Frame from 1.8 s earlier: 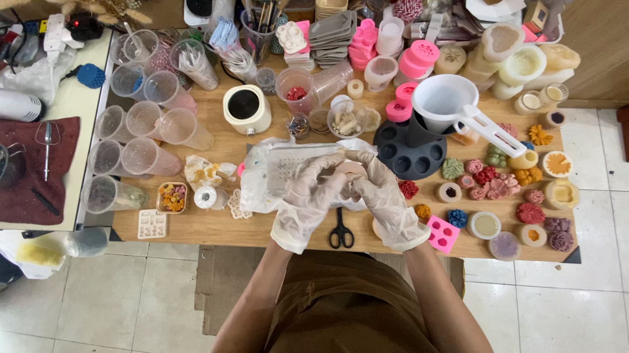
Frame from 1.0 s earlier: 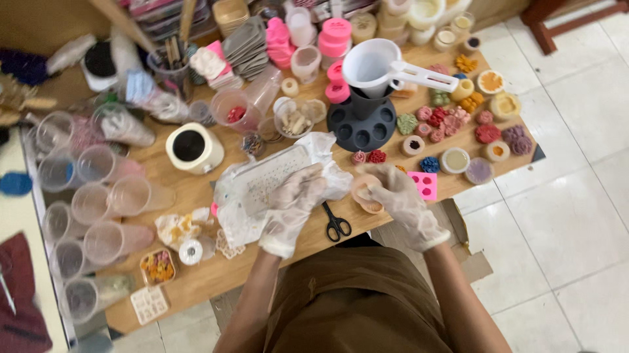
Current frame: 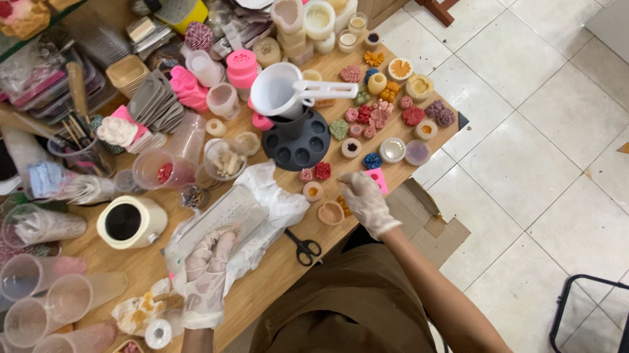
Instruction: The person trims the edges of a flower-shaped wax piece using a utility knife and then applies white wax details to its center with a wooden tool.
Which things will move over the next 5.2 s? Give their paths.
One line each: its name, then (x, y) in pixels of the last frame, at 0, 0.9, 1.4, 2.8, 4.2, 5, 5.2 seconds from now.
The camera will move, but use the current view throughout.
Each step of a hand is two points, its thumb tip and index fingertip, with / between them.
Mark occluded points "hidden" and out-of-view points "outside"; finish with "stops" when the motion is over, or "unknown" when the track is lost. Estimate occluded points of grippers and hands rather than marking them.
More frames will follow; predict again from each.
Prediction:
cream silicone mold with yellow wax: (420, 87) (420, 87) (420, 87) (239, 301) outside (154, 300) (158, 293)
yellow utility knife: hidden hidden hidden hidden (199, 270) (112, 326) outside
left hand: (230, 237)/(233, 228) (364, 178)/(361, 176) (383, 169)/(378, 167) (165, 334)/(184, 301) outside outside outside
right hand: (342, 187)/(342, 177) (444, 141)/(427, 123) (434, 129)/(426, 121) (248, 296)/(222, 257) (216, 268)/(210, 253) (103, 323)/(110, 310) outside

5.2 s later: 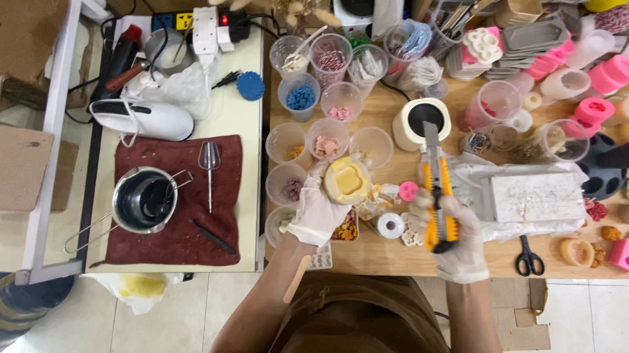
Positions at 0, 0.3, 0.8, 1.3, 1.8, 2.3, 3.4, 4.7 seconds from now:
cream silicone mold with yellow wax: (347, 180) (345, 169) (347, 169) (348, 166) (346, 164) (342, 167) (336, 165) (333, 160)
yellow utility knife: (436, 188) (427, 185) (389, 185) (387, 175) (383, 173) (379, 171) (386, 172) (387, 172)
left hand: (323, 160)/(353, 154) (329, 150)/(356, 140) (342, 158)/(355, 148) (343, 146)/(357, 138) (346, 142)/(357, 137) (347, 137)/(361, 138) (348, 135)/(357, 140) (341, 131)/(351, 132)
right hand: (450, 200)/(423, 178) (434, 190)/(418, 185) (398, 194)/(392, 180) (394, 198)/(394, 175) (388, 191)/(387, 173) (384, 191)/(385, 166) (389, 192)/(395, 168) (394, 184)/(388, 177)

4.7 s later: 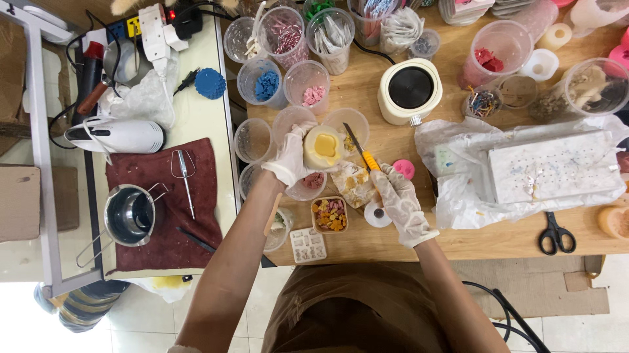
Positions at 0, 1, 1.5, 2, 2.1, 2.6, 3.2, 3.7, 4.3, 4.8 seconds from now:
cream silicone mold with yellow wax: (324, 147) (315, 145) (312, 145) (318, 143) (318, 143) (312, 130) stops
yellow utility knife: (369, 161) (361, 168) (358, 164) (362, 158) (366, 158) (352, 171) (352, 166) (352, 163) (350, 160) (359, 167)
left hand: (307, 126)/(319, 124) (297, 123)/(316, 127) (294, 117)/(322, 131) (299, 123)/(310, 123) (297, 126)/(310, 123) (286, 117)/(310, 109) (287, 115)/(309, 113) (288, 114)/(311, 113) (291, 113)/(315, 113) (282, 113)/(301, 112)
right hand: (376, 174)/(373, 164) (373, 189)/(372, 161) (368, 182)/(372, 159) (368, 181)/(370, 160) (374, 174)/(373, 164) (360, 190)/(367, 169) (363, 185)/(368, 164) (359, 182)/(364, 163) (357, 179)/(360, 160) (374, 169)/(361, 179)

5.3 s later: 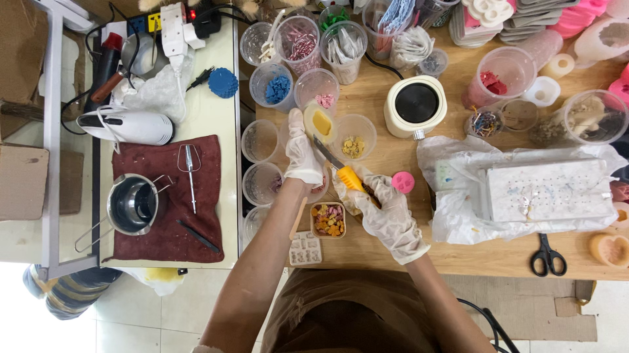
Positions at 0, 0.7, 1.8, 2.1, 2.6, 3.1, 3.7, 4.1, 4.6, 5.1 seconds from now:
cream silicone mold with yellow wax: (319, 123) (323, 126) (335, 124) (340, 121) (319, 133) (345, 153) (351, 149) (363, 155) (359, 169) (350, 207)
yellow utility knife: (348, 176) (360, 167) (379, 168) (386, 175) (375, 170) (392, 166) hidden hidden hidden (426, 173)
left hand: (293, 113)/(313, 106) (299, 118)/(314, 109) (345, 122)/(335, 97) (353, 117)/(349, 108) (295, 117)/(329, 105) (344, 153)/(339, 131) (339, 144)/(347, 128) (340, 146)/(349, 140) (333, 155)/(344, 155) (337, 195)/(344, 186)
right hand: (356, 195)/(359, 170) (362, 185)/(368, 163) (385, 175)/(380, 176) (390, 180)/(388, 181) (384, 186)/(381, 179) (382, 177)/(412, 150) (376, 154)/(368, 124) (384, 153)/(375, 141) (378, 160)/(367, 161) (351, 211)/(357, 186)

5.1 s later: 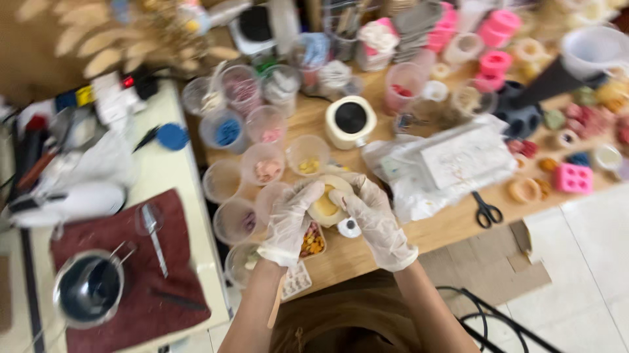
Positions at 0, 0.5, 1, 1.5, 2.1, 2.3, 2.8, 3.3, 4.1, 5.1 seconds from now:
cream silicone mold with yellow wax: (329, 199) (464, 173) (472, 147) stops
yellow utility knife: (386, 188) (386, 188) (386, 188) (386, 188) (386, 188) (386, 188) (386, 188) (386, 188) (386, 188) (351, 163)
white round mold with orange wax flower: hidden outside outside outside outside outside (622, 93) outside outside (332, 237)
left hand: (317, 189)/(320, 182) (398, 179)/(402, 165) (492, 157)/(495, 151) (563, 130)/(561, 128) (620, 123)/(605, 118) (587, 137)/(565, 134) (593, 136)/(576, 138) outside outside/(612, 117) (315, 240)/(318, 228)
right hand: (337, 190)/(334, 173) (489, 164)/(479, 156) (555, 168)/(560, 151) (617, 198)/(617, 192) outside outside (625, 98)/outside outside outside (355, 161)/(357, 158)

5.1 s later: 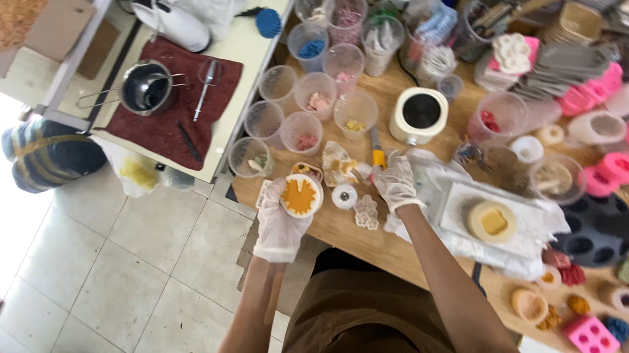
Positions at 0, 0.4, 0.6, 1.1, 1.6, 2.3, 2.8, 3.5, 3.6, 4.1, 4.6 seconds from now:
yellow utility knife: (378, 157) (381, 147) (394, 162) (403, 164) (306, 129) (270, 105) (279, 112) (286, 115) (294, 117) (284, 119) (286, 119)
white round mold with orange wax flower: (301, 195) (261, 185) (255, 186) (252, 165) (266, 100) (270, 93) (269, 92) (272, 93) (271, 96) (266, 93) (269, 99)
left hand: (282, 184)/(293, 178) (232, 183)/(259, 166) (228, 186)/(256, 166) (221, 162)/(244, 144) (235, 86)/(264, 81) (250, 79)/(266, 71) (261, 83)/(271, 73) (260, 83)/(267, 71) (256, 82)/(270, 75) (252, 76)/(268, 80) (249, 78)/(268, 83)
right hand: (381, 156)/(386, 156) (373, 161)/(388, 150) (395, 155)/(399, 159) (402, 160)/(395, 150) (294, 134)/(298, 98) (259, 109)/(254, 67) (269, 115)/(271, 80) (276, 118)/(279, 84) (283, 121)/(286, 87) (274, 124)/(272, 88) (275, 124)/(274, 87)

